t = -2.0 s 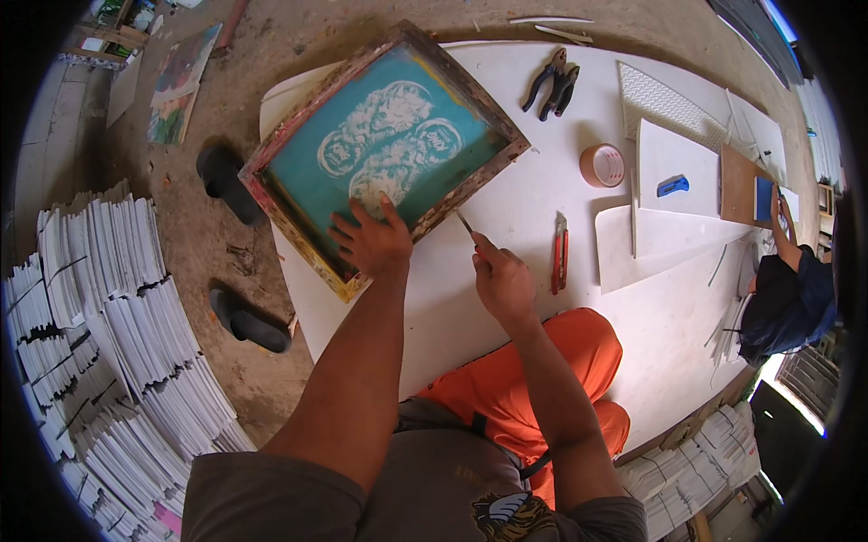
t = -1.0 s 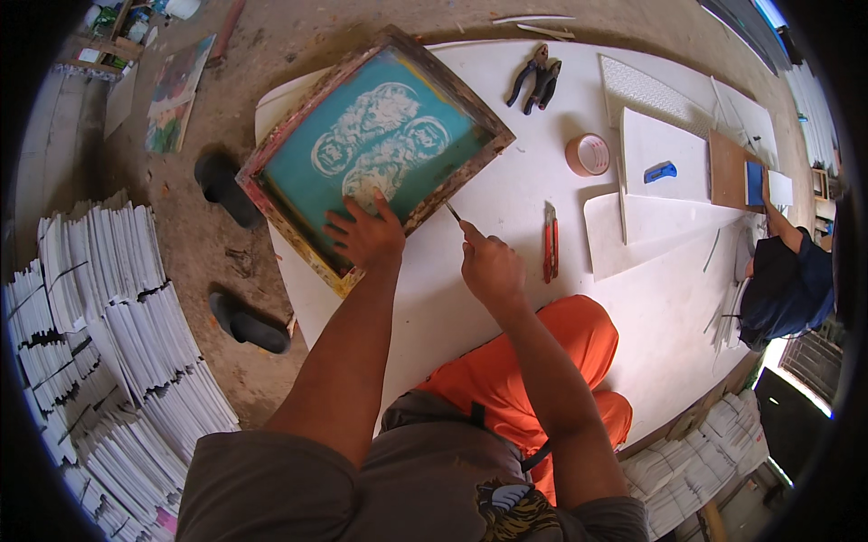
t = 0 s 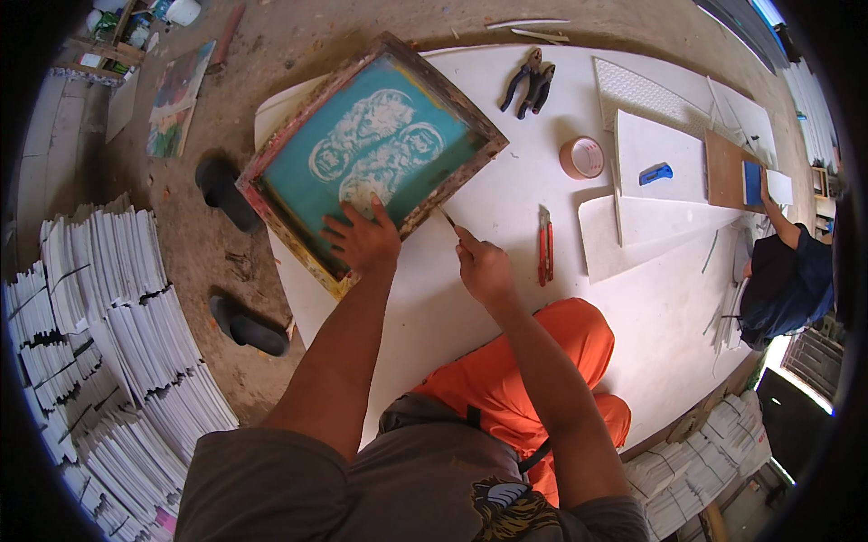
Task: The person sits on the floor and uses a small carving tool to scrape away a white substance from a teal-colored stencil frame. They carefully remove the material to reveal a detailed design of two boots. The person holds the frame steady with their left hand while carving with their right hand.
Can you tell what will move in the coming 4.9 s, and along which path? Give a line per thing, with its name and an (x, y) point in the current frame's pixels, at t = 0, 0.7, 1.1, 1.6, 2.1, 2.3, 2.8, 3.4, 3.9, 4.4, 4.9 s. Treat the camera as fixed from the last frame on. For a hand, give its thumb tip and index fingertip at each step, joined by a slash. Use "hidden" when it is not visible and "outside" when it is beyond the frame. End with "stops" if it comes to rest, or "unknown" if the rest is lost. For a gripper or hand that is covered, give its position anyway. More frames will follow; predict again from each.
carving tool with red and black handle: (464, 237) (465, 250) (453, 250) (444, 244) (444, 242) (443, 242) (440, 241) (443, 243) (442, 240) (455, 248) (454, 244)
left hand: (375, 200)/(339, 203) (374, 201)/(338, 206) (370, 199)/(336, 199) (374, 219)/(344, 209) (374, 218)/(344, 207) (376, 219)/(345, 207) stops
right hand: (460, 248)/(459, 230) (467, 241)/(455, 233) (451, 252)/(449, 232) (442, 258)/(439, 235) (443, 258)/(440, 235) (444, 259)/(442, 236) (446, 259)/(440, 233) (440, 254)/(435, 234) (442, 252)/(441, 229) (449, 257)/(447, 235) (452, 259)/(449, 236)

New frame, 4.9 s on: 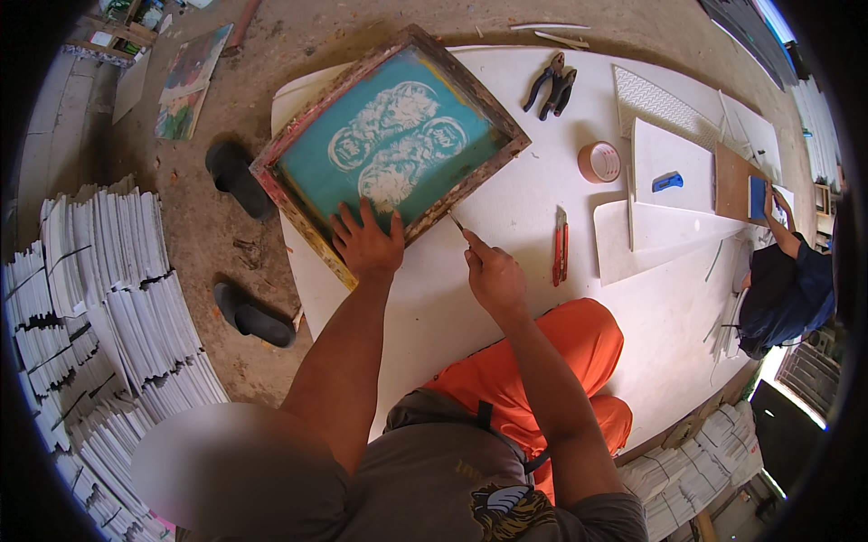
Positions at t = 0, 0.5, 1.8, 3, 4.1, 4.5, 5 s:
carving tool with red and black handle: (472, 240) (471, 238) (467, 251) (482, 273) (464, 229) stops
right hand: (469, 255)/(467, 232) (471, 255)/(468, 233) (463, 251)/(460, 233) (484, 266)/(474, 250) (462, 244)/(461, 222) stops

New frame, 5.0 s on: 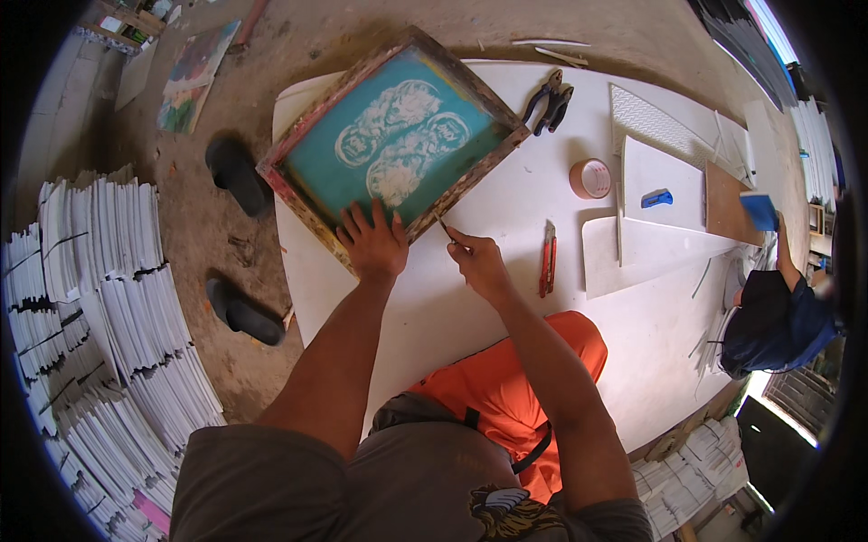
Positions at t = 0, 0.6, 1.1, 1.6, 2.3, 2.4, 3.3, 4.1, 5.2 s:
carving tool with red and black handle: (456, 241) (456, 242) (454, 242) (464, 259) (465, 239) (465, 240) (468, 240) (461, 238) (470, 256)
right hand: (451, 248)/(451, 232) (451, 246)/(447, 231) (453, 246)/(452, 232) (462, 244)/(454, 235) (465, 254)/(464, 234) (465, 256)/(464, 235) (466, 255)/(465, 234) (461, 252)/(461, 236) (469, 242)/(457, 233)

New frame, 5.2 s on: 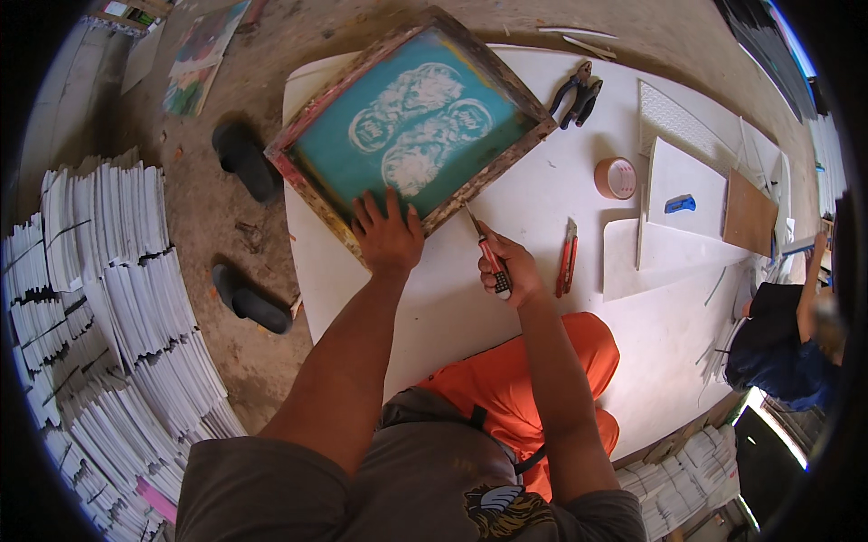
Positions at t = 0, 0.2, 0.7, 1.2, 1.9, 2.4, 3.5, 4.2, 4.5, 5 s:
carving tool with red and black handle: (487, 251) (484, 263) (461, 241) (459, 242) (464, 242) (475, 247) (464, 239) (469, 246) (470, 241) (474, 280)
right hand: (488, 236)/(475, 225) (480, 244)/(470, 234) (460, 258)/(459, 236) (457, 258)/(457, 234) (458, 251)/(462, 229) (471, 252)/(468, 237) (468, 263)/(468, 237) (464, 253)/(462, 236) (468, 247)/(470, 227) (476, 268)/(464, 253)

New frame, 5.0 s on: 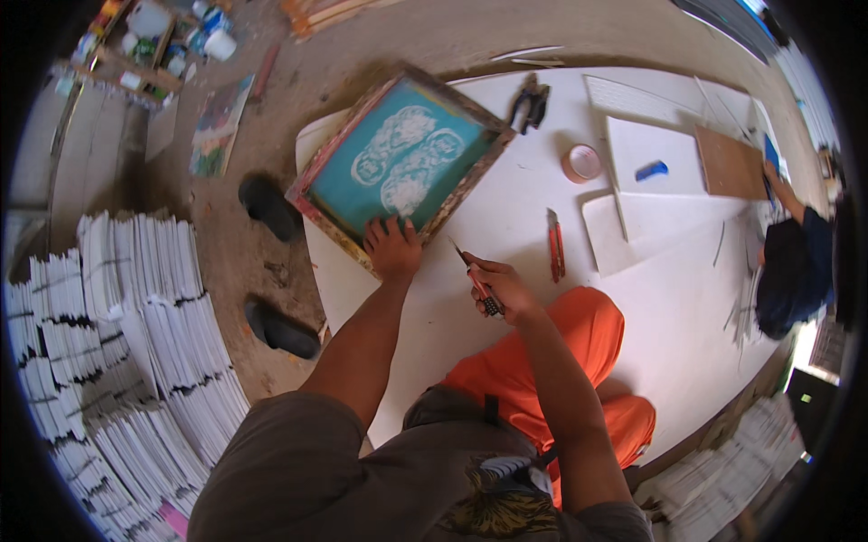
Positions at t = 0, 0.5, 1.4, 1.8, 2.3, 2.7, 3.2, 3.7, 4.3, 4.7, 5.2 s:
carving tool with red and black handle: (476, 278) (503, 286) (480, 287) (481, 274) (474, 246) (471, 244) (469, 243) (469, 243) (469, 241) (479, 253) (482, 242)
left hand: (412, 224)/(395, 215) (421, 250)/(404, 246) (388, 244)/(394, 254) (361, 229)/(341, 236) (382, 225)/(350, 246) stops
right hand: (474, 264)/(465, 257) (500, 278)/(494, 263) (479, 276)/(469, 261) (477, 278)/(476, 255) (472, 260)/(470, 240) (473, 258)/(468, 239) (477, 258)/(467, 236) (472, 251)/(465, 235) (472, 252)/(467, 234) (473, 248)/(467, 238) (483, 255)/(478, 236)

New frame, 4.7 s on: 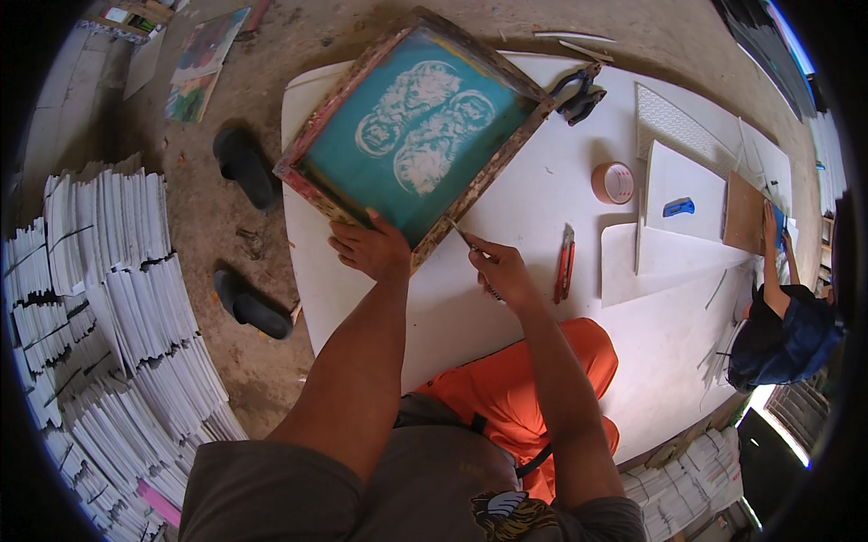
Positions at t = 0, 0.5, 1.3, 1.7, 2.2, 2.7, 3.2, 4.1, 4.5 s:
carving tool with red and black handle: (479, 256) (485, 245) (482, 239) (483, 244) (488, 259) (463, 255) (460, 250) (465, 270) (471, 279)
right hand: (473, 251)/(467, 236) (483, 260)/(481, 237) (486, 256)/(481, 232) (480, 255)/(474, 236) (485, 251)/(472, 245) (463, 271)/(460, 249) (466, 270)/(461, 244) (458, 261)/(452, 247) (466, 264)/(461, 247)

